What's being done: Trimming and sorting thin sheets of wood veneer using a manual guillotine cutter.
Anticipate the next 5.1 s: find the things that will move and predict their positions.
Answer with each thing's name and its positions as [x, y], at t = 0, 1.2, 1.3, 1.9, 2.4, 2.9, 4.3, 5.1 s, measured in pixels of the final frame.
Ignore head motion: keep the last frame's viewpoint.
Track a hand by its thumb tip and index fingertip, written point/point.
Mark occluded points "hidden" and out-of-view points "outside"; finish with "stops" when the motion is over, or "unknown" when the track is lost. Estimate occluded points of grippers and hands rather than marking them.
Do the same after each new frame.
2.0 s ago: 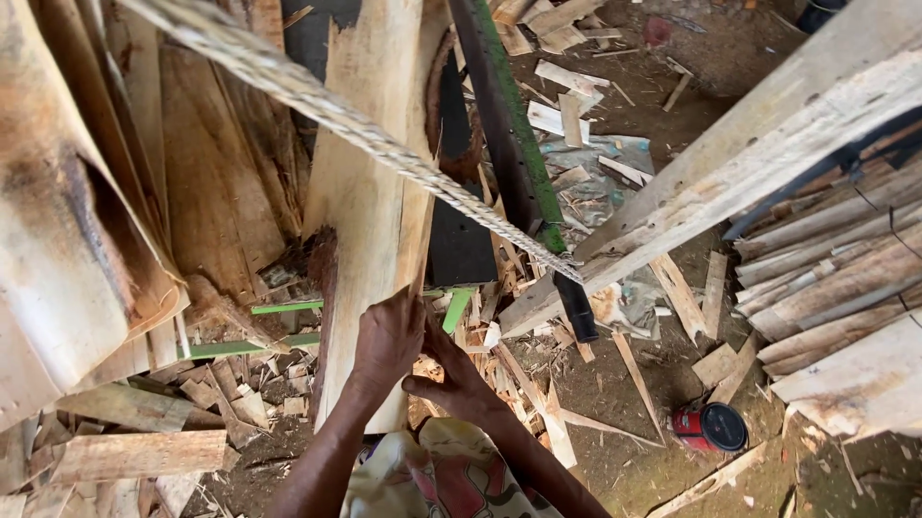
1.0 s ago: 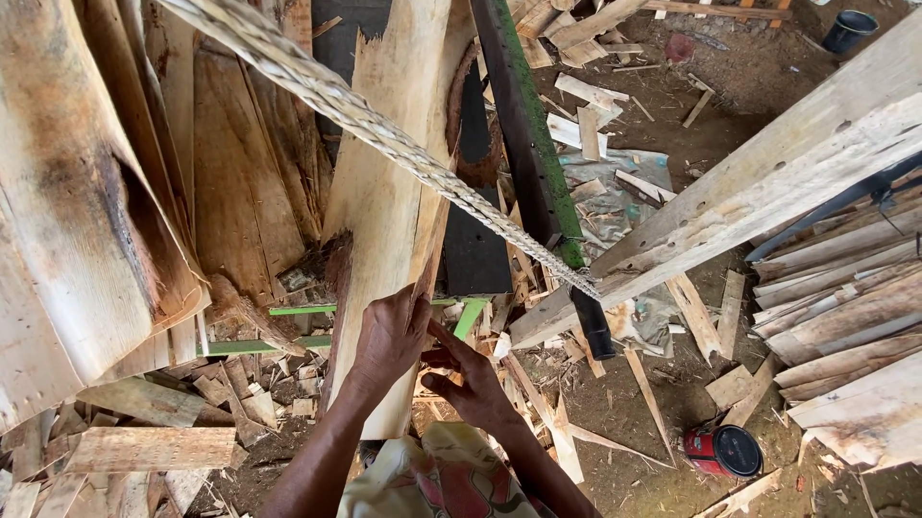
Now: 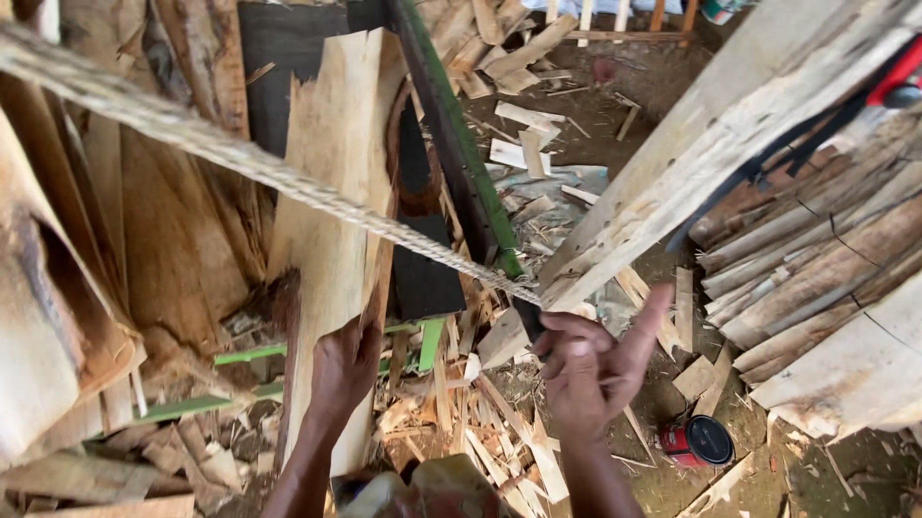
pale veneer sheet with dark bark edge: [340, 237] [326, 207] [326, 206] [340, 167] [343, 165] [309, 181] [382, 169] [414, 199]
curved brown bark strip: [393, 144] [392, 145] [391, 139] [394, 116] [407, 140] [403, 142] hidden hidden
left hand: [372, 315]/[373, 317] [334, 306]/[341, 308] [326, 303]/[334, 307] [299, 281]/[303, 278] [276, 276]/[287, 277] [209, 280]/[221, 275] [448, 277]/[443, 260] [366, 345]/[369, 340]
right hand: [588, 325]/[673, 272] [467, 335]/[464, 316] [452, 333]/[451, 310] [395, 191]/[414, 155] [430, 211]/[421, 175] [436, 219]/[434, 163] [467, 300]/[442, 305] [517, 328]/[503, 331]

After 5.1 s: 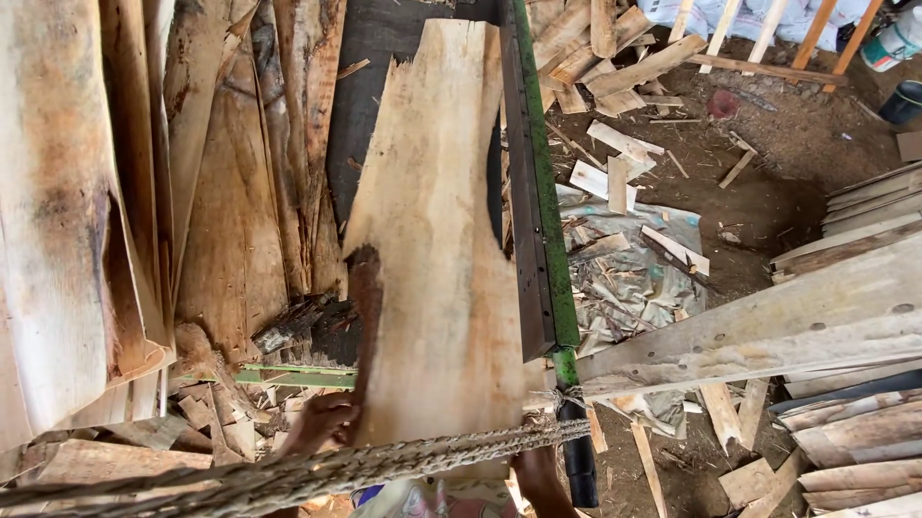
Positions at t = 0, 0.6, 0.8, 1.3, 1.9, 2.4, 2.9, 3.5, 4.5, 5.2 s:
pale veneer sheet with dark bark edge: [435, 252] [447, 243] [443, 248] [442, 245] [446, 250] [416, 251] [426, 257] [421, 284] [427, 278] [441, 244]
left hand: [351, 412]/[358, 403] [407, 410]/[414, 404] [410, 409]/[412, 409] [408, 409]/[404, 385] [385, 424]/[394, 411] [386, 509]/[386, 497] [388, 449]/[382, 441] [375, 475]/[368, 432] [389, 457]/[372, 409] [423, 398]/[410, 370]
right hand: [522, 424]/[506, 421] [527, 411]/[536, 405] [524, 416]/[537, 406] [525, 420]/[530, 413] [549, 443]/[534, 431] [535, 439]/[525, 424] [516, 442]/[517, 444] [497, 462]/[511, 443] [599, 423]/[561, 405] [562, 449]/[571, 415]

